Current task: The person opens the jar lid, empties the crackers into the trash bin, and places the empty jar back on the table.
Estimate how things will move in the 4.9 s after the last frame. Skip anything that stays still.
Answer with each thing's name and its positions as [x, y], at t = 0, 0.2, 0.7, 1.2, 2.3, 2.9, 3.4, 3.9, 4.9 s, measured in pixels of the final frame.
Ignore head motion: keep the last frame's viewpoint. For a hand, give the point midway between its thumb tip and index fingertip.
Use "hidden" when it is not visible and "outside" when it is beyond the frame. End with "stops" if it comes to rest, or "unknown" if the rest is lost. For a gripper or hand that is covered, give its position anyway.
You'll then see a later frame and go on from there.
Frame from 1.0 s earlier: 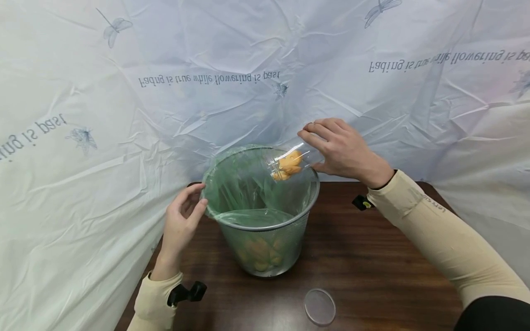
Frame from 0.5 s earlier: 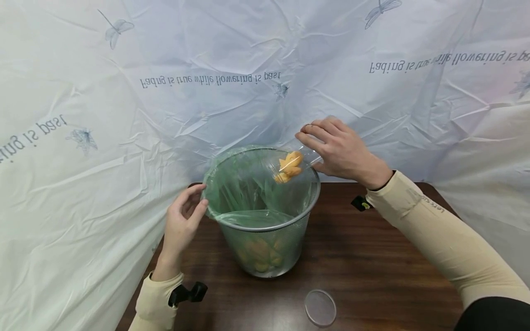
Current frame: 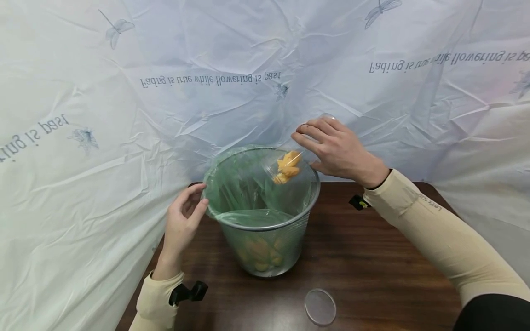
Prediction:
clear plastic jar: [302, 151] [302, 151] [300, 151] [299, 153] [298, 154] [298, 153] [301, 152] [306, 151] [314, 148]
right hand: [305, 149] [305, 149] [301, 142] [297, 144] [294, 142] [295, 142] [300, 139] [308, 139] [320, 140]

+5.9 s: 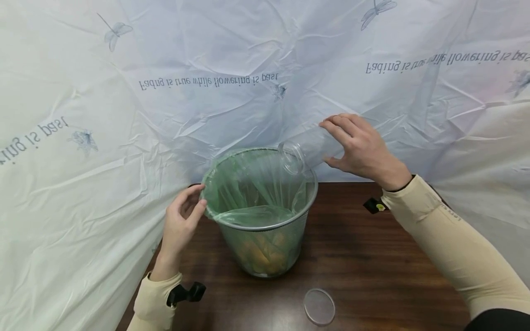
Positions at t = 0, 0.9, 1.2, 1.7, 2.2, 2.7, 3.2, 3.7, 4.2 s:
clear plastic jar: [316, 147] [326, 146] [329, 147] [335, 147] [341, 148] [346, 147] [351, 148] [355, 148] [360, 151]
right hand: [326, 142] [336, 145] [339, 145] [343, 146] [348, 147] [353, 149] [357, 150] [361, 151] [366, 155]

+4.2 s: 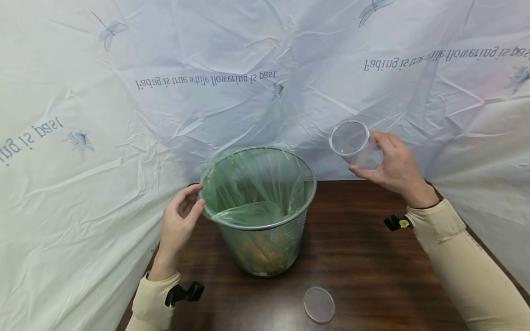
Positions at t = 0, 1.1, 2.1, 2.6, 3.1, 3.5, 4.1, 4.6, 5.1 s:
clear plastic jar: [359, 149] [364, 156] [366, 163] [366, 165] [366, 168] [367, 171] [368, 174] [369, 177] [369, 179]
right hand: [364, 153] [373, 163] [372, 173] [369, 175] [368, 177] [368, 178] [369, 180] stops

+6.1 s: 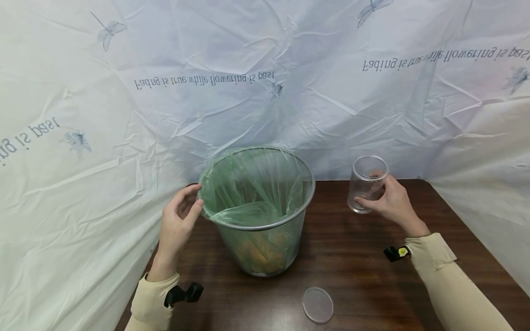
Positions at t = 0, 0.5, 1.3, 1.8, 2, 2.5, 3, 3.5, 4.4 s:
clear plastic jar: [366, 185] [366, 187] [367, 192] [367, 192] [367, 193] [367, 195] [365, 196] [365, 199] [364, 201]
right hand: [367, 189] [366, 192] [367, 196] [367, 197] [367, 198] [365, 201] [365, 201] [365, 203] [365, 212]

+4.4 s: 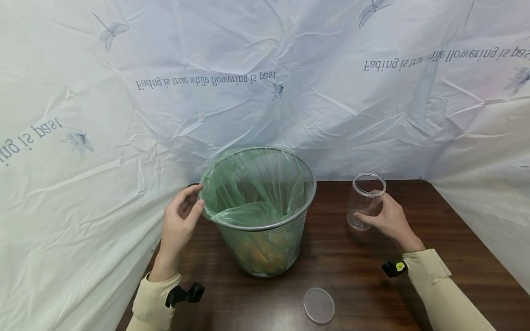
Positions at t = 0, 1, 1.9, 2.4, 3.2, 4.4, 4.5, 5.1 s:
clear plastic jar: [365, 201] [364, 204] [364, 206] [364, 208] [365, 210] stops
right hand: [367, 213] [366, 214] [364, 215] [366, 218] [366, 219] [366, 222] stops

